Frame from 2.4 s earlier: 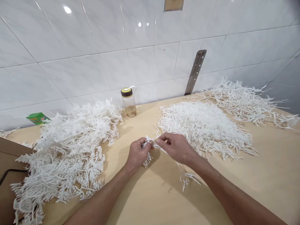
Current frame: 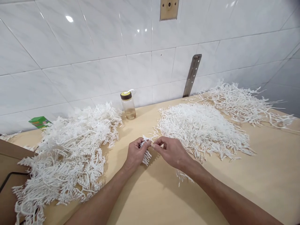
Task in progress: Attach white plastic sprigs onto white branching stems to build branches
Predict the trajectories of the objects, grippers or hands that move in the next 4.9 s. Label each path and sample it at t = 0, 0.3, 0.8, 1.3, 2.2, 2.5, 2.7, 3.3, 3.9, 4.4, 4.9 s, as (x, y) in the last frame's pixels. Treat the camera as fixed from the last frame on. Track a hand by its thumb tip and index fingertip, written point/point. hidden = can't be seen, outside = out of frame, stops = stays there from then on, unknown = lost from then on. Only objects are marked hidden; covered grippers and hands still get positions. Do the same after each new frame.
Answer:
white branching plastic stem: (176, 169) (176, 169) (172, 168) (174, 161) (172, 170) (177, 169) (178, 168) (174, 167) (175, 167) (176, 167) (178, 167)
bunch of white plastic sprigs: (146, 154) (147, 154) (148, 156) (147, 156) (151, 157) (156, 156) (150, 153) (145, 156) (145, 158) (143, 159) (143, 160)
left hand: (152, 141)/(150, 146) (152, 142)/(151, 146) (153, 145)/(151, 149) (153, 144)/(151, 150) (155, 148)/(157, 151) (156, 146)/(158, 138) (149, 138)/(153, 140) (151, 146)/(150, 140) (153, 146)/(150, 148) (154, 143)/(150, 151) (154, 143)/(149, 152)
right hand: (155, 144)/(155, 148) (156, 146)/(156, 151) (157, 147)/(157, 151) (158, 142)/(160, 145) (154, 143)/(152, 143) (156, 141)/(155, 141) (156, 142)/(156, 141) (158, 143)/(156, 145) (160, 143)/(158, 146) (157, 144)/(156, 145) (158, 144)/(155, 144)

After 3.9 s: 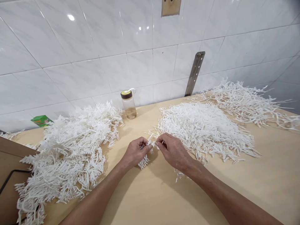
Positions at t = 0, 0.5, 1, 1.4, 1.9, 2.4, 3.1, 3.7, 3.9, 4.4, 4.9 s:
white branching plastic stem: (174, 167) (176, 168) (178, 168) (175, 167) (174, 168) (174, 169) (174, 166) (174, 167) (176, 168) (180, 174) (179, 178)
bunch of white plastic sprigs: (144, 158) (143, 159) (142, 160) (143, 160) (144, 151) (144, 154) (142, 160) (143, 160) (144, 160) (145, 161) (144, 159)
right hand: (159, 143)/(158, 145) (157, 144)/(156, 145) (157, 143)/(154, 143) (156, 143)/(156, 148) (158, 147)/(158, 150) (158, 146)/(157, 149) (156, 145)/(153, 146) (156, 144)/(155, 147) (157, 144)/(155, 147) (160, 147)/(160, 152) (157, 146)/(157, 150)

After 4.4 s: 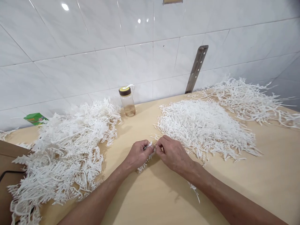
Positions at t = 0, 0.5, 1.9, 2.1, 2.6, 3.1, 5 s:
white branching plastic stem: (180, 174) (180, 179) (177, 169) (177, 169) (171, 171) (168, 151) (144, 162)
bunch of white plastic sprigs: (145, 161) (143, 159) (142, 159) (143, 160) (145, 158) (140, 157) (137, 151)
left hand: (157, 145)/(148, 153) (156, 144)/(148, 152) (152, 141)/(146, 150) (152, 142)/(147, 150) (150, 144)/(147, 152) (146, 139)/(143, 145) (139, 134)/(138, 142)
right hand: (160, 146)/(159, 151) (157, 145)/(157, 149) (154, 144)/(154, 147) (155, 144)/(155, 147) (156, 151)/(159, 157) (175, 130)/(173, 127) unknown

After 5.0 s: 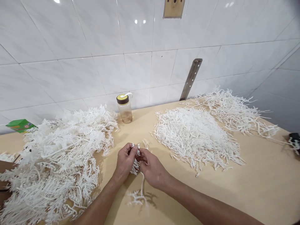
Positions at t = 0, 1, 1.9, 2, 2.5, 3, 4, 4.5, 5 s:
white branching plastic stem: (142, 175) (158, 166) (149, 169) (149, 170) (150, 171) (153, 169) (151, 173) (151, 174) (163, 160)
bunch of white plastic sprigs: (135, 163) (135, 162) (140, 153) (142, 153) (144, 158) (144, 159) (144, 161) (145, 162) (145, 159)
left hand: (138, 146)/(136, 153) (137, 145)/(134, 154) (142, 138)/(138, 147) (143, 139)/(140, 147) (143, 142)/(141, 150) (144, 142)/(142, 150) (143, 145)/(143, 152) (142, 148)/(141, 155) (143, 141)/(144, 151)

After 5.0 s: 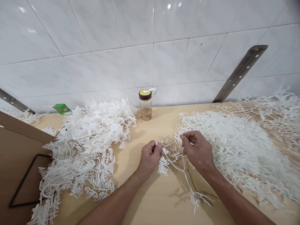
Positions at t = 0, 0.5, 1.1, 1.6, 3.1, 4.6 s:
white branching plastic stem: (184, 171) (185, 174) (187, 173) (187, 172) (185, 169) (184, 177)
right hand: (184, 136)/(185, 135) (166, 148)/(161, 148) (168, 151)/(167, 155) (169, 151)/(168, 155) (188, 134)/(190, 136) (169, 148)/(166, 149)

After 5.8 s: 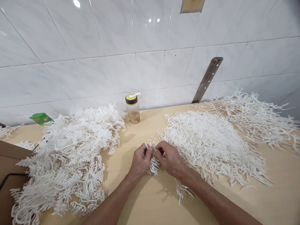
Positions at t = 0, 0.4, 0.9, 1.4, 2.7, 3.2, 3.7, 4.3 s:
white branching plastic stem: (173, 176) (171, 175) (166, 176) (166, 172) (167, 172) (167, 168) (164, 163) (164, 168)
bunch of white plastic sprigs: (153, 162) (153, 162) (152, 157) (150, 159) (149, 154) (145, 156) (146, 158) (149, 159)
right hand: (156, 149)/(156, 152) (155, 149)/(154, 152) (157, 154)/(156, 155) (156, 148)/(155, 152) (156, 149)/(156, 154) (158, 148)/(158, 150) (157, 144)/(157, 145) (154, 149)/(156, 155)

